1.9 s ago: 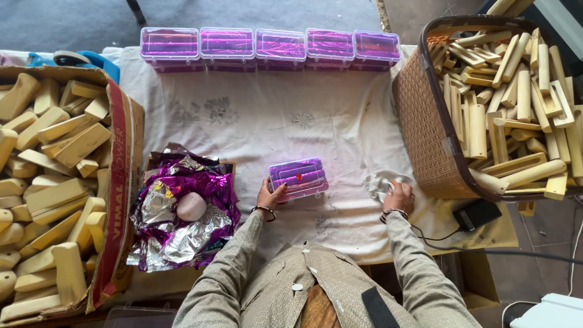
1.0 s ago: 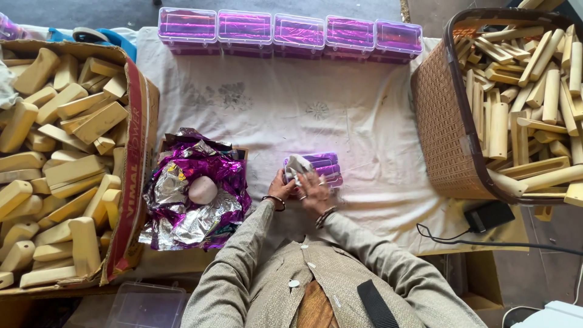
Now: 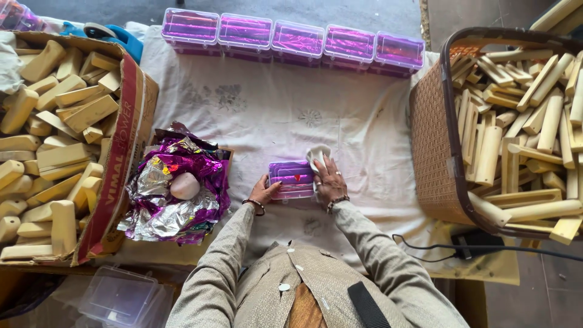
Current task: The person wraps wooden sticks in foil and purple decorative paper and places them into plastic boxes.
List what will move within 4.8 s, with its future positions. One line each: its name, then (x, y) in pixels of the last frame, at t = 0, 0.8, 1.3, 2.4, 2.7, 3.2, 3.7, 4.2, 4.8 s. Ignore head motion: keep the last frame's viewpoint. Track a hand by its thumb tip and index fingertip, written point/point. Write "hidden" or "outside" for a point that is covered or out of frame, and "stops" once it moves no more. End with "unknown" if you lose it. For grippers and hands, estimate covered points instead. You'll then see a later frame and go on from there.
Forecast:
clear plastic box of purple-wrapped sticks: (292, 180) (290, 181) (293, 181) (295, 168) (315, 184) (306, 173) (300, 176) (307, 177) (308, 184)
white wiping cloth: (318, 157) (317, 161) (288, 158) (329, 189) (340, 162) (335, 191) (325, 201) (342, 188) (276, 185)
left hand: (280, 183)/(275, 175) (276, 178)/(274, 178) (278, 179)/(277, 178) (279, 174)/(255, 157) (297, 189)/(278, 163) (284, 174)/(273, 167) (298, 187)/(296, 181) (283, 176)/(273, 164) (284, 196)/(285, 190)
right hand: (315, 176)/(315, 159) (314, 175)/(314, 162) (290, 175)/(287, 159) (336, 167)/(324, 160) (345, 151)/(331, 149) (340, 161)/(325, 162) (325, 178)/(314, 174) (337, 180)/(326, 164) (279, 207)/(274, 191)

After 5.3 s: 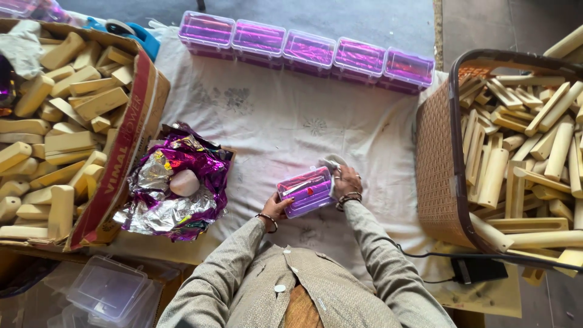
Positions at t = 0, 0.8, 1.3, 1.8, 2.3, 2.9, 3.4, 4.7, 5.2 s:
clear plastic box of purple-wrapped sticks: (305, 191) (317, 181) (311, 194) (287, 137) (199, 81) (119, 78) (115, 85) (209, 31) (209, 31)
white wiping cloth: (332, 167) (356, 181) (356, 181) (357, 179) (359, 179) (349, 172) (346, 173) (365, 187) (364, 187)
left hand: (293, 198)/(289, 192) (300, 193)/(299, 192) (296, 194)/(295, 190) (275, 147)/(272, 146) (195, 89)/(191, 95) (109, 86)/(119, 97) (113, 101)/(117, 118) (244, 193)/(244, 187) (211, 197)/(196, 181)
right hand: (335, 170)/(339, 167) (327, 187)/(334, 175) (327, 187)/(322, 175) (333, 189)/(342, 173) (337, 189)/(342, 173) (330, 189)/(331, 171) (330, 191)/(330, 172) (351, 196)/(361, 180) (350, 196)/(360, 181)

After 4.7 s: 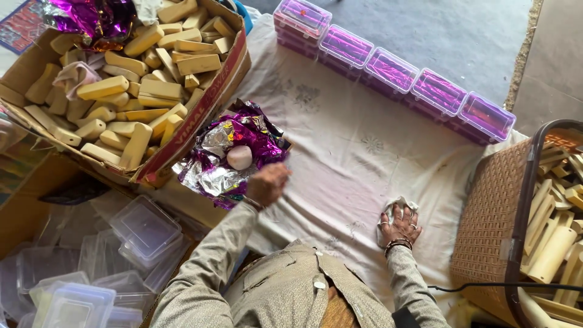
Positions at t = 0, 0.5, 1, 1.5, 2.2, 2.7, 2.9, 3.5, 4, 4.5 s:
white wiping cloth: (399, 211) (398, 212) (398, 210) (396, 214) (401, 227) stops
wooden stick: (543, 244) (543, 244) (543, 244) (543, 244) (543, 244) (578, 233) (536, 225) (527, 191) (439, 197) (439, 197)
grooved wooden stick: hidden hidden hidden hidden (535, 225) (535, 225) (539, 224) (508, 200) (425, 218) (425, 218)
left hand: (285, 177)/(287, 172) (251, 171)/(244, 152) (250, 174)/(256, 159) (255, 155)/(254, 140) (318, 217)/(325, 198) stops
right hand: (381, 216)/(397, 204) (381, 216)/(395, 204) (380, 216)/(394, 204) (376, 219)/(389, 208) (541, 241)/(553, 242) (544, 243)/(580, 244) (510, 238)/(537, 236) (504, 220)/(527, 211) (485, 212)/(482, 210) (509, 223)/(520, 222)

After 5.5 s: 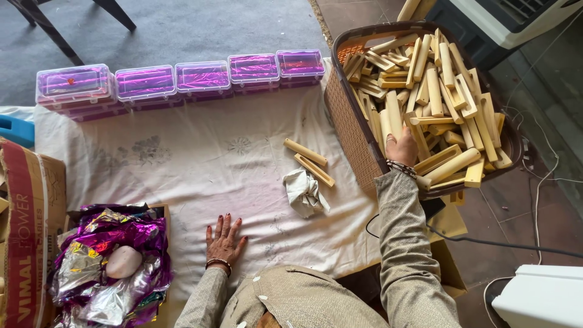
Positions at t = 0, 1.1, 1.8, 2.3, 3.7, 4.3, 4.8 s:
white wiping cloth: (305, 193) (305, 193) (305, 193) (305, 193) (303, 206) (289, 226) (291, 222)
grooved wooden stick: (386, 129) (317, 152) stops
wooden stick: (394, 115) (327, 164) stops
wooden stick: hidden (433, 121) (434, 123) (402, 132) (295, 192) (287, 200) (284, 211)
wooden stick: hidden hidden (405, 120) (391, 136) (251, 217) stops
left hand: (246, 238)/(240, 218) (246, 238)/(240, 218) (246, 237)/(240, 217) (246, 238)/(240, 217) (251, 230)/(242, 212) (276, 226)/(276, 211) (276, 219)/(278, 222)
right hand: (390, 136)/(405, 128) (397, 122)/(398, 125) (413, 128)/(414, 119) (402, 118)/(406, 116) (315, 218)/(311, 202) (296, 234)/(287, 219) (296, 225)/(289, 219)

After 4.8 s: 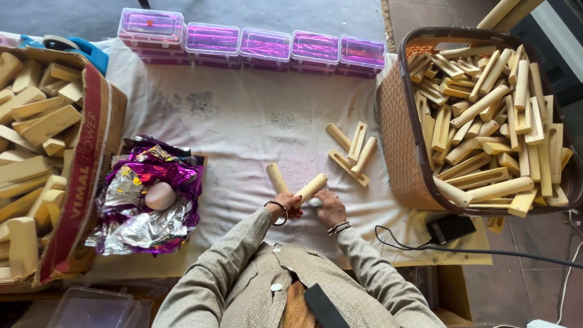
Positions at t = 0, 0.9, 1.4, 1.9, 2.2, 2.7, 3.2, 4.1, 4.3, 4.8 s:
white wiping cloth: (314, 201) (257, 182) (278, 176) (287, 195) (300, 161) (302, 172) (284, 192) (267, 185) (301, 160) (293, 152)
wooden stick: (309, 190) (298, 176) (288, 162) (271, 193) (278, 177) (269, 168) (241, 156) stops
wooden stick: (279, 184) (279, 184) (279, 184) (279, 184) (279, 184) (279, 184) (272, 193) (299, 188) (287, 189) (283, 180)
left hand: (299, 195)/(301, 199) (277, 193)/(279, 202) (282, 195)/(280, 191) (270, 208)/(269, 194) (270, 183)/(275, 185) (264, 178)/(268, 180) (268, 191)/(271, 175) (292, 199)/(296, 197) (280, 188)/(288, 189) (277, 180)/(287, 181)
right hand: (318, 205)/(312, 198) (267, 186)/(270, 182) (283, 173)/(286, 171) (284, 207)/(283, 195) (293, 169)/(305, 163) (303, 169)/(307, 174) (296, 211)/(285, 195) (277, 192)/(278, 186) (312, 162)/(315, 163) (307, 157)/(304, 153)

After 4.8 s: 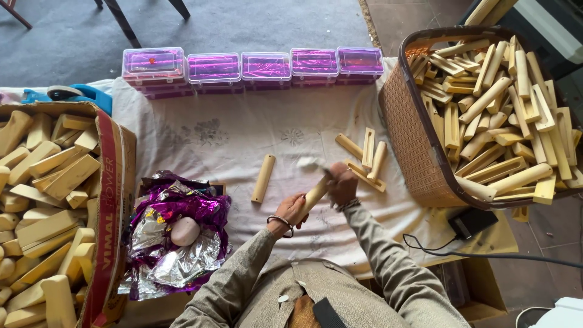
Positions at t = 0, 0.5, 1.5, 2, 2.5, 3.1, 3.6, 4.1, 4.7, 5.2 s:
white wiping cloth: (314, 167) (317, 220) (312, 180) (333, 186) (330, 179) (325, 165) (310, 210) (327, 175) (339, 184) (329, 189)
wooden stick: (262, 179) (262, 179) (262, 179) (269, 175) (276, 189) (314, 189) (305, 203) (288, 190) (303, 186) (270, 175)
wooden stick: (312, 198) (310, 197) (310, 196) (300, 176) stops
left hand: (304, 197)/(312, 197) (309, 204)/(301, 176) (307, 196)/(313, 200) (278, 197)/(261, 179) (277, 203)/(270, 193) (300, 197)/(306, 201) (306, 205)/(302, 180) (289, 212)/(283, 200) (290, 188)/(294, 190) (296, 194)/(295, 181)
right hand: (329, 170)/(324, 167) (301, 203)/(303, 206) (319, 177)/(322, 173) (333, 210)/(333, 193) (342, 198)/(337, 187) (331, 169)/(335, 170) (300, 216)/(302, 207) (325, 184)/(333, 182) (349, 180)/(354, 181) (345, 208)/(337, 197)

